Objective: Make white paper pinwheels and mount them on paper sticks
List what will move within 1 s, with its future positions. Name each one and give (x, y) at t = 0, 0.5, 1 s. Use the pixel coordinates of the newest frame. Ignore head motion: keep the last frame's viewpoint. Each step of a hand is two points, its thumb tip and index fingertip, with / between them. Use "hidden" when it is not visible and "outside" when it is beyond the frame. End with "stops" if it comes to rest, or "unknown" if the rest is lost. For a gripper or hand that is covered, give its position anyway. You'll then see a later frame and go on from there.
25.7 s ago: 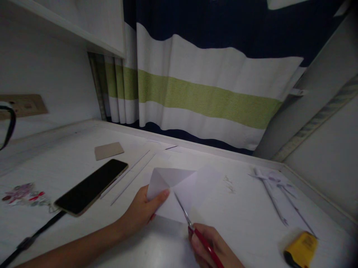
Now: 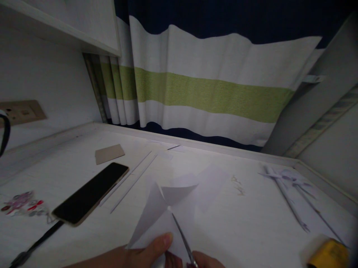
creased white paper square: (168, 214) (168, 216) (167, 201)
left hand: (173, 233)/outside (176, 232)/outside (161, 218)/(146, 250)

